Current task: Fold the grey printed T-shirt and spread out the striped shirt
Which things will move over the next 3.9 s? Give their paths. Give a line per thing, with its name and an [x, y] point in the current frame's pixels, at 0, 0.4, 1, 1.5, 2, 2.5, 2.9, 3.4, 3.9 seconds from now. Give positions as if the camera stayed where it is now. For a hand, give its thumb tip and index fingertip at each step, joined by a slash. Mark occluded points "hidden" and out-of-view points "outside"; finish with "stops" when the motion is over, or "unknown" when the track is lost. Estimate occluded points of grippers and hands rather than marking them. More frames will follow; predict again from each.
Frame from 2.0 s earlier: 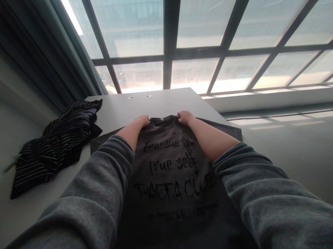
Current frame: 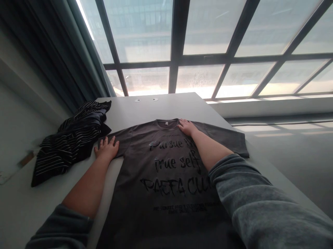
grey printed T-shirt: [174, 184] [177, 184] [175, 182] [176, 183] [177, 184] [178, 188] [180, 197] [184, 213] [188, 240]
left hand: [118, 141]/[113, 137] [118, 141]/[113, 137] [118, 140]/[113, 136] [116, 140]/[111, 136] [110, 146]/[105, 142] [145, 192]/[147, 174] outside/[135, 223] outside outside
right hand: [178, 125]/[179, 121] [202, 129]/[204, 122] [215, 133]/[216, 128] [215, 131]/[217, 126] [229, 141]/[229, 137] [211, 204]/[200, 181] outside/[222, 222] outside outside

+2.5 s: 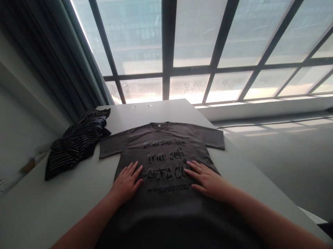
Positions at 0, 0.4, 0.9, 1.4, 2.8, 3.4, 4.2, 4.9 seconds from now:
grey printed T-shirt: [166, 174] [167, 179] [169, 188] [169, 199] [168, 179] [168, 177] [167, 175] [164, 175]
left hand: [141, 179]/[142, 166] [127, 221]/[133, 200] outside outside [144, 170]/[144, 161] [141, 167]/[140, 158] stops
right hand: [191, 183]/[184, 167] [206, 219]/[199, 195] outside/[220, 233] outside [185, 162]/[183, 155] [187, 158]/[186, 149] [171, 148]/[173, 141] [157, 135]/[160, 129]

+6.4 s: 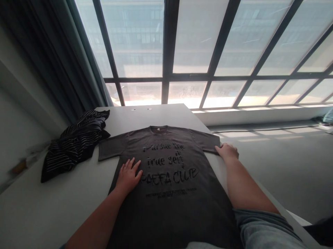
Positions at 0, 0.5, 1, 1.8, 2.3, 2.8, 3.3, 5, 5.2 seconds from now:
right hand: [217, 147]/[222, 148] [219, 143]/[221, 140] [215, 140]/[215, 137] [176, 151]/[176, 141] [175, 151]/[176, 143] [183, 147]/[186, 141] [181, 149]/[182, 141] [181, 149]/[182, 142] unknown

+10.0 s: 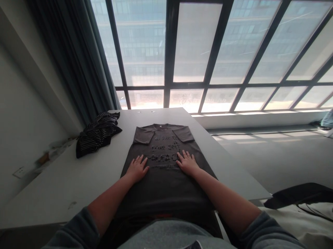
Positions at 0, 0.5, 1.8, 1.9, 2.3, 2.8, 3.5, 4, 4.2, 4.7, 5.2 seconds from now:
left hand: [147, 166]/[147, 158] [150, 174]/[152, 165] [157, 153]/[155, 147] [157, 153]/[154, 147] [157, 153]/[154, 147] [155, 152]/[152, 146] [157, 154]/[154, 147] [161, 156]/[161, 150] [160, 156]/[161, 149] [159, 154]/[156, 148] [156, 153]/[155, 148]
right hand: [177, 161]/[178, 153] [174, 170]/[173, 160] [163, 151]/[164, 145] stops

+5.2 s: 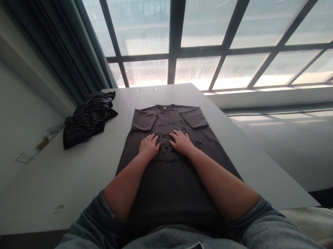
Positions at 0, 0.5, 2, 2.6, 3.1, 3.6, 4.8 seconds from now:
left hand: [159, 143]/[157, 136] [160, 145]/[160, 139] [157, 142]/[151, 136] [156, 142]/[149, 135] [157, 143]/[153, 136] [160, 146]/[161, 139] [162, 148]/[163, 140]

